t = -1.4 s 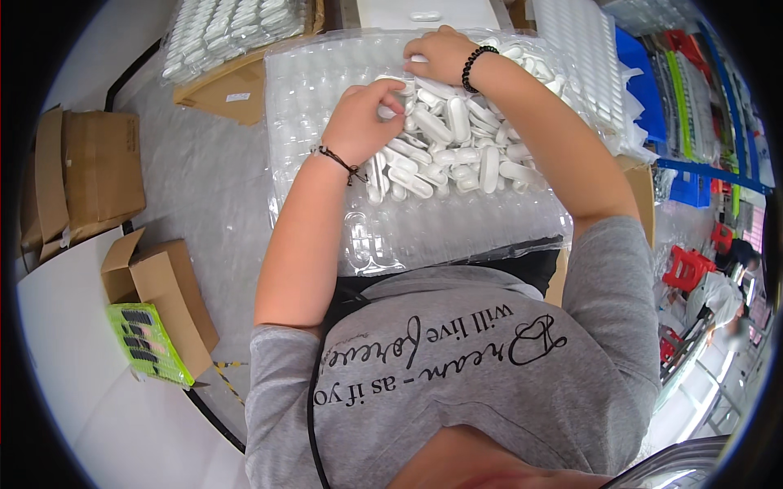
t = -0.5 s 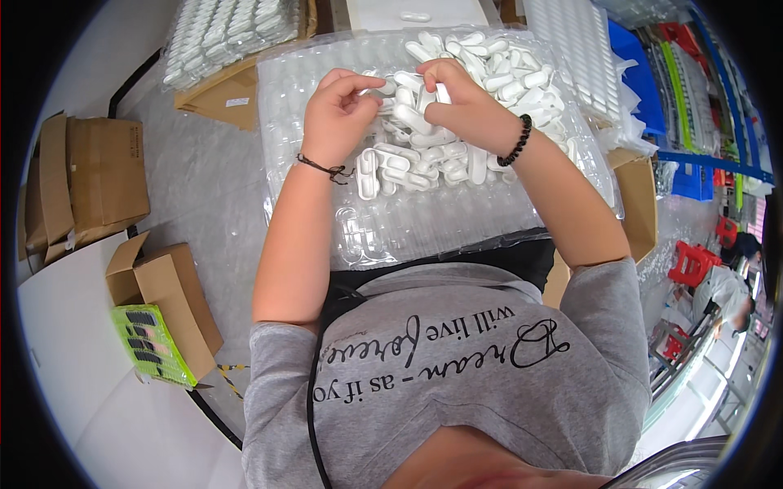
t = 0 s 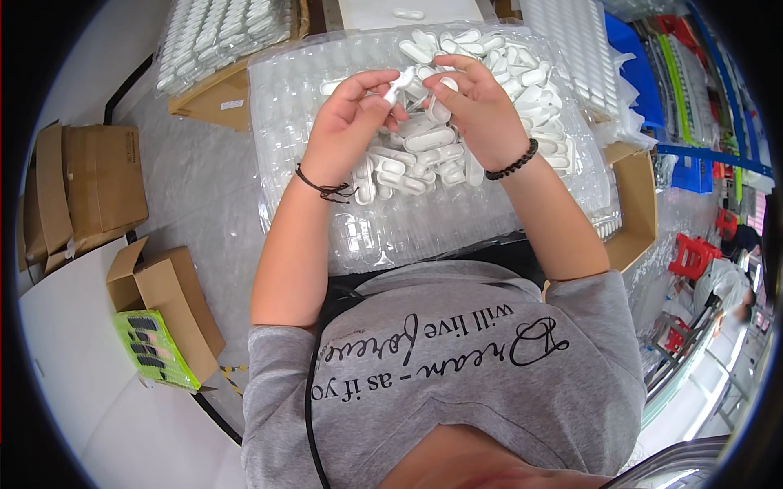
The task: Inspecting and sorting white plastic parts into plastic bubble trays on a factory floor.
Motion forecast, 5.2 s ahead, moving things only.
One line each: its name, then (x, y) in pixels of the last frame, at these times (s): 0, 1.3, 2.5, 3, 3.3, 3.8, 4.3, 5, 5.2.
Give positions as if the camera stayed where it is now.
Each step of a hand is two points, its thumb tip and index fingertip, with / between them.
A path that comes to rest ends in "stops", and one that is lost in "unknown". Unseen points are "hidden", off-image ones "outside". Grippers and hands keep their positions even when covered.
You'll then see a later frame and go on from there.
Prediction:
white oblong plastic shell: (398, 86) (412, 110) (416, 105) (387, 85) hidden hidden hidden hidden hidden
white oblong plastic shell: (445, 93) (429, 103) (419, 95) (396, 71) hidden hidden hidden hidden hidden
white oblong plastic shell: (336, 87) (336, 87) (336, 87) (330, 80) (326, 76) (320, 70) (340, 82) (379, 95) (383, 105)
white oblong plastic shell: hidden hidden hidden hidden hidden hidden (396, 115) (405, 85) (407, 79)
left hand: (389, 106)/(398, 80) (406, 114)/(405, 107) (396, 107)/(400, 92) (362, 98)/(363, 75) (356, 93)/(351, 74) (338, 80)/(333, 68) (352, 88)/(348, 75) (377, 103)/(381, 87) (372, 106)/(384, 88)
right hand: (436, 88)/(432, 74) (429, 120)/(411, 103) (429, 107)/(407, 89) (406, 68)/(391, 65) (394, 5)/(395, 1) (375, 93)/(368, 86) (398, 130)/(393, 117) (418, 94)/(416, 83) (418, 88)/(418, 83)

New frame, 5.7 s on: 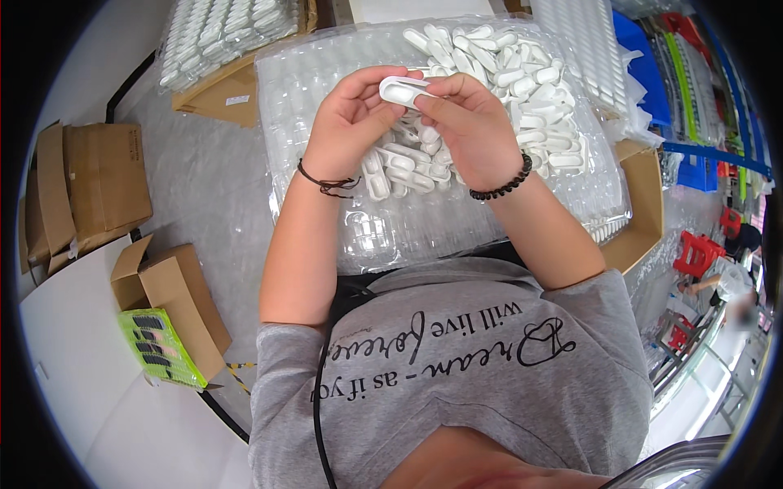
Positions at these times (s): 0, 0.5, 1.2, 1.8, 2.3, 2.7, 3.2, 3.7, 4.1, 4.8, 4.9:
white oblong plastic shell: (405, 83) (417, 96) hidden hidden hidden hidden hidden hidden hidden hidden hidden
white oblong plastic shell: hidden hidden hidden hidden (415, 115) (414, 112) (436, 121) (465, 134) (462, 154) (473, 145) (474, 148)
white oblong plastic shell: hidden hidden hidden hidden hidden hidden (480, 144) (497, 123) (479, 175) (459, 183) (461, 186)
left hand: (401, 108)/(403, 67) (400, 106)/(415, 88) (393, 106)/(390, 90) (407, 106)/(402, 103) (420, 123)/(427, 108) (426, 122)/(428, 111) (438, 134)/(448, 115) (466, 136)/(477, 122) (486, 152)/(485, 145) (469, 139)/(473, 141) (468, 142)/(471, 140)
right hand: (425, 101)/(428, 92) (426, 104)/(432, 90) outside (567, 74)/(564, 58) (572, 172)/(583, 153) (521, 168)/(525, 143) (502, 152)/(495, 141) (514, 137)/(507, 132) (498, 156)/(497, 140) (513, 181)/(510, 161) (522, 179)/(519, 162)

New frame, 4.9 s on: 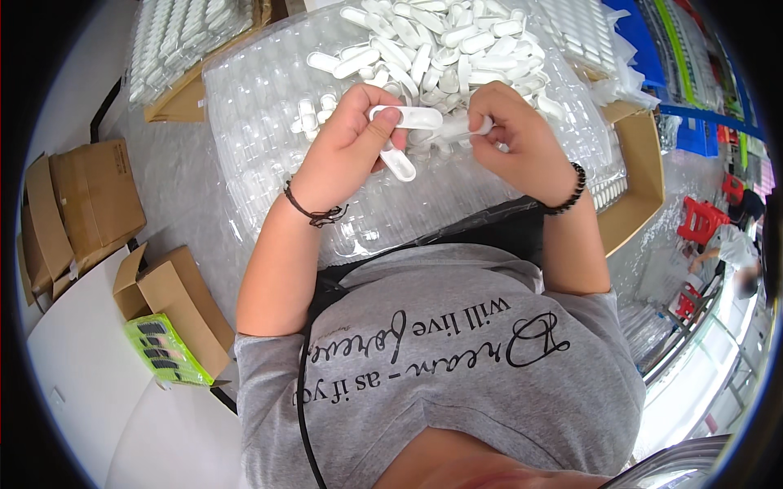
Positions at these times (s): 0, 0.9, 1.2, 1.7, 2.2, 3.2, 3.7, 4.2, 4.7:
white oblong plastic shell: (396, 161) (379, 128) (371, 124) (374, 128) (339, 65) (359, 72) (357, 82) (346, 75) (370, 71)
white oblong plastic shell: (465, 126) (421, 99) (414, 102) (419, 112) hidden hidden hidden hidden hidden
white oblong plastic shell: hidden hidden hidden hidden hidden (365, 48) (367, 58) (367, 68) (367, 64)
left hand: (397, 113)/(405, 109) (401, 120)/(392, 93) (401, 120)/(393, 92) (407, 126)/(411, 104) (331, 70)/(332, 53) (339, 80)/(333, 64) (369, 94)/(352, 76) (359, 82)/(345, 69) (351, 80)/(346, 59)
right hand: (474, 146)/(467, 126) (442, 139)/(441, 99) (447, 134)/(442, 107) (452, 126)/(448, 109) outside (393, 50)/(371, 42) (377, 81)/(359, 49) (375, 86)/(354, 60) (395, 78)/(371, 61)

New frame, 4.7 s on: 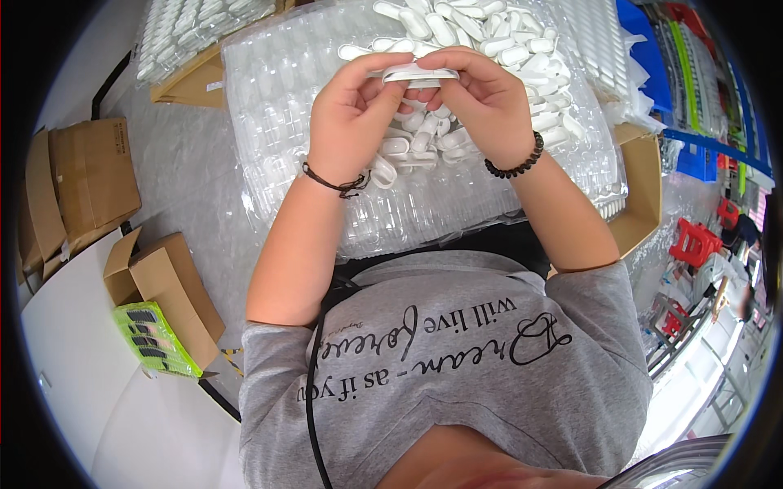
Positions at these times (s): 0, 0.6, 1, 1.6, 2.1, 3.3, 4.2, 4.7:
white oblong plastic shell: (420, 77) (407, 77) (412, 78) (412, 75) (395, 29) hidden hidden hidden
white oblong plastic shell: (417, 70) (419, 64) (419, 69) (418, 66) (394, 24) hidden hidden hidden
white oblong plastic shell: hidden hidden hidden hidden hidden (395, 46) (407, 77) (410, 70)
left hand: (398, 83)/(396, 60) (393, 86)/(395, 65) (396, 87)/(403, 67) (396, 86)/(404, 65) (384, 84)/(367, 60) (361, 101)/(361, 91) (380, 100)/(387, 81) (374, 89)/(379, 76)
right hand: (444, 88)/(424, 68) (432, 77)/(433, 59) (431, 83)/(422, 63) (431, 83)/(422, 63) (415, 19)/(404, 17) (405, 55)/(390, 47) (409, 89)/(401, 65) (414, 81)/(418, 69)

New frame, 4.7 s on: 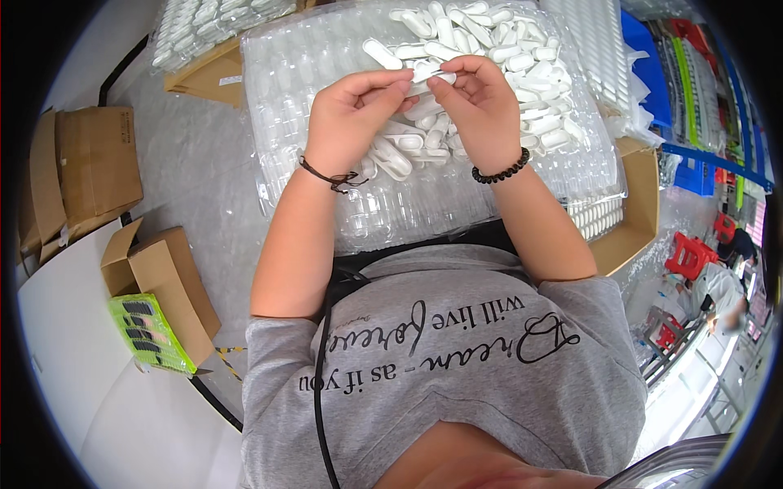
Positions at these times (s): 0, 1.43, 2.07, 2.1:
white oblong plastic shell: (434, 76) (412, 94) stops
left hand: (402, 91)/(406, 79) (408, 103)/(421, 88) (401, 101)/(415, 81) (401, 100)/(416, 81)
right hand: (438, 86)/(442, 76) (428, 101)/(431, 89) (430, 102)/(423, 83) (430, 102)/(423, 83)

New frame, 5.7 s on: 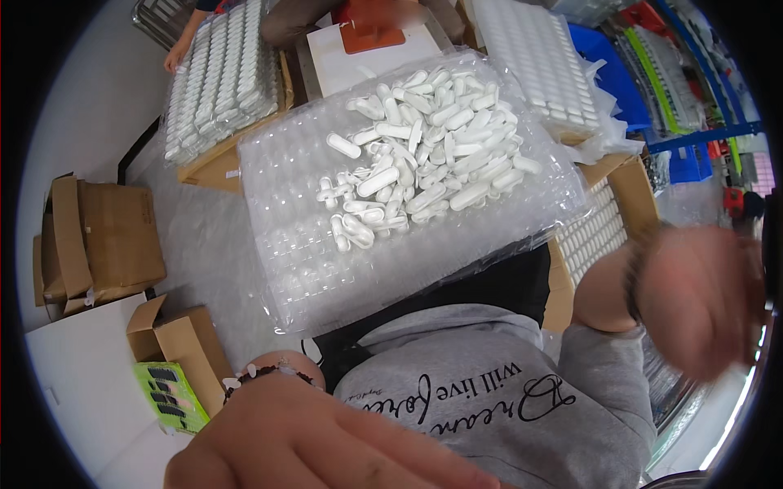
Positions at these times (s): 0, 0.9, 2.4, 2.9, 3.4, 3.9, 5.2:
white oblong plastic shell: hidden hidden (321, 180) (305, 164) (332, 156) (345, 167) (351, 173)
right hand: (732, 291)/(728, 219) (441, 174)/(440, 166) (386, 172)/(380, 164) (354, 191)/(342, 172) (355, 172)/(346, 153) (363, 170)/(355, 151) (365, 183)/(357, 169)

